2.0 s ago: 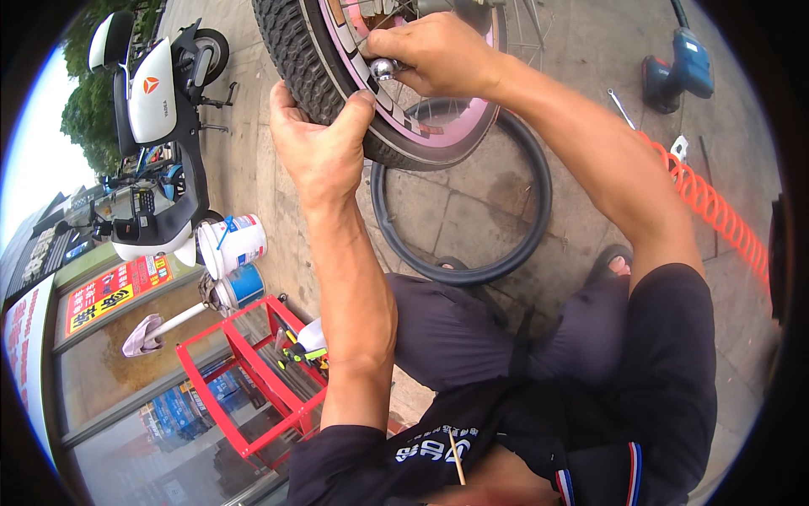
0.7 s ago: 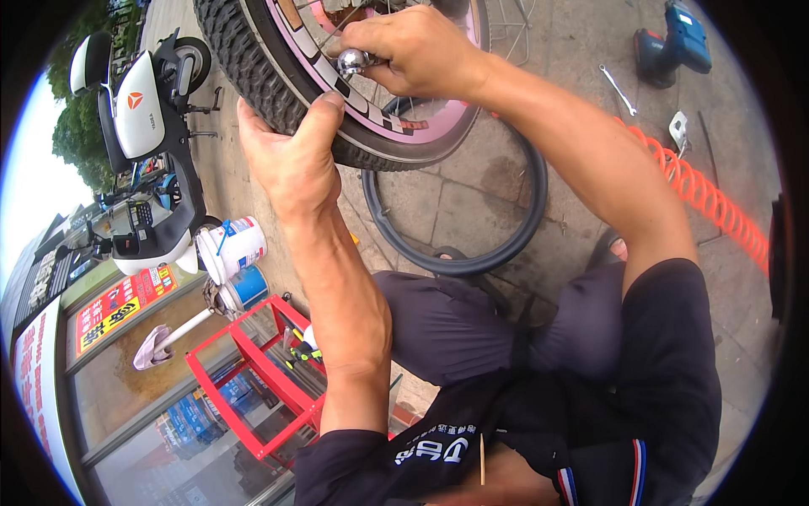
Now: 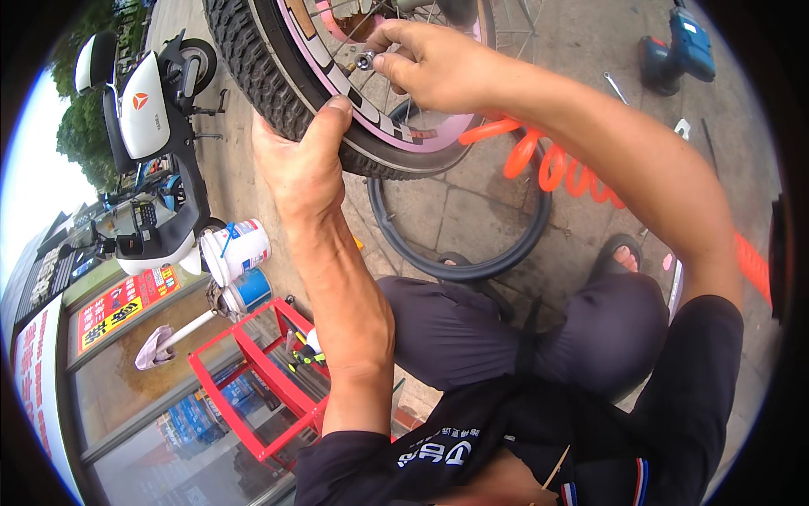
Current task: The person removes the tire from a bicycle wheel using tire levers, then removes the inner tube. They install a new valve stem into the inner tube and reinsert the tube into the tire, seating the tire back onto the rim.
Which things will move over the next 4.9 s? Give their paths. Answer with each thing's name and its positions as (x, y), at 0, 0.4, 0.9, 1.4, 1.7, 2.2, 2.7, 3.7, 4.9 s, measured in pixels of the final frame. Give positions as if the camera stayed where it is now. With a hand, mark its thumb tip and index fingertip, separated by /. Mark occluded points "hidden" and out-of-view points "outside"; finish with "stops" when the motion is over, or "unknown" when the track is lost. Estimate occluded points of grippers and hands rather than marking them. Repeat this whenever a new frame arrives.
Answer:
pink-rimmed bicycle wheel with black tire: (354, 57) (350, 63) (354, 60) (360, 52) (365, 53) (353, 67) (346, 70) (343, 87) (346, 97)
orange coiled air hose with metal chuck: (575, 177) (540, 195) (559, 200) (741, 290) (746, 318) (748, 332) stops
left hand: (338, 99)/(319, 69) (343, 89)/(323, 62) (345, 92)/(324, 66) (332, 97)/(290, 81) (324, 93)/(291, 76) (337, 95)/(302, 85) (342, 95)/(322, 92) (345, 111)/(323, 101) (348, 110)/(327, 101)
right hand: (373, 60)/(372, 51) (372, 66)/(368, 54) (380, 63)/(369, 41) (686, 258)/(689, 247) (702, 289)/(706, 280) (360, 26)/(273, 19) (298, 51)/(255, 51) (288, 36)/(233, 62) (304, 66)/(259, 84)

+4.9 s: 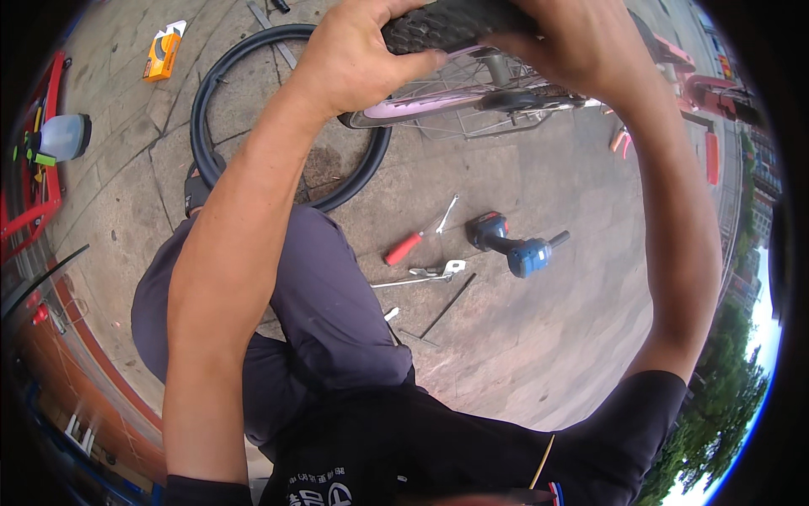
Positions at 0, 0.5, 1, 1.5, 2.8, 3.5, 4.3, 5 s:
pink-rimmed bicycle wheel with black tire: (455, 61) (468, 63) (466, 70) (462, 82) (457, 103) (442, 105) (468, 76) (513, 78)
left hand: (435, 57)/(429, 24) (442, 66)/(437, 16) (430, 65)/(429, 22) (425, 64)/(423, 20) (422, 78)/(415, 31) (427, 75)/(423, 28) (426, 74)/(409, 23) (529, 15)/outside
right hand: (503, 39)/outside (513, 42)/outside (515, 40)/outside (506, 36)/(494, 0) (498, 44)/(484, 5) (499, 50)/(472, 5) (622, 44)/outside (585, 23)/outside

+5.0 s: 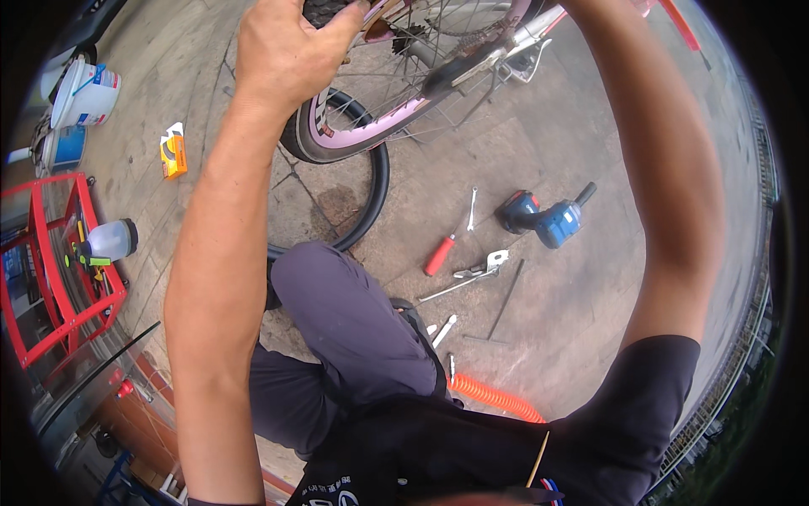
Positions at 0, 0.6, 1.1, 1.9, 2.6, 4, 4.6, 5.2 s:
pink-rimmed bicycle wheel with black tire: (392, 63) (410, 45) (417, 37) (404, 31) (378, 66) (423, 77) (433, 82) (436, 84)
left hand: (358, 5)/outside (370, 37)/outside (355, 40)/(318, 15) (330, 97)/(284, 67) (277, 136)/(309, 133) (368, 143)/(396, 149) (382, 155)/(397, 163) (378, 156)/(394, 162)
right hand: outside outside outside outside outside outside/(566, 0) (437, 13)/(497, 13) (317, 145)/(363, 147)

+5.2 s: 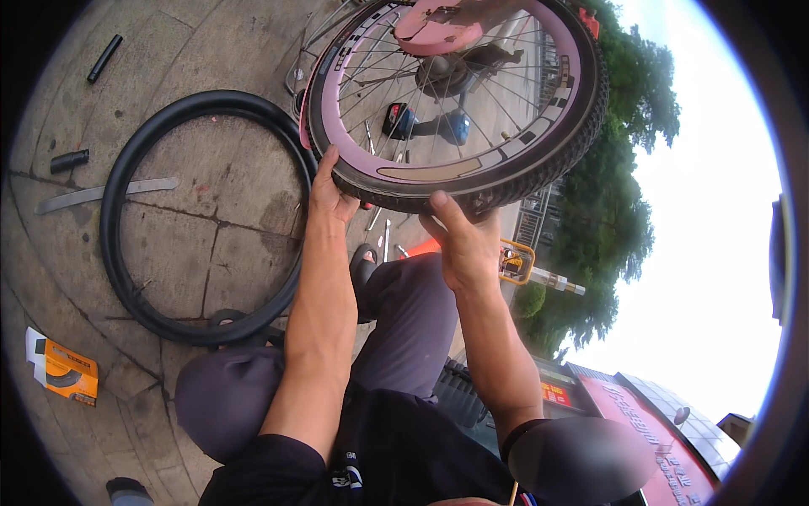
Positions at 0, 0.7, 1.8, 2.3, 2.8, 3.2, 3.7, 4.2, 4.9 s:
pink-rimmed bicycle wheel with black tire: (453, 91) (449, 95) (439, 100) (439, 96) (435, 100) (429, 103) stops
left hand: (329, 149)/(345, 145) (330, 148)/(344, 145) (343, 170)/(370, 156) (357, 168)/(376, 155) (348, 170)/(375, 157) (344, 183)/(374, 160) (348, 183)/(375, 159) stops
right hand: (440, 196)/(460, 178) (439, 191)/(456, 177) (395, 188)/(413, 169) (405, 189)/(420, 171) (400, 188)/(416, 170) (384, 196)/(409, 169) (389, 195)/(414, 169) stops

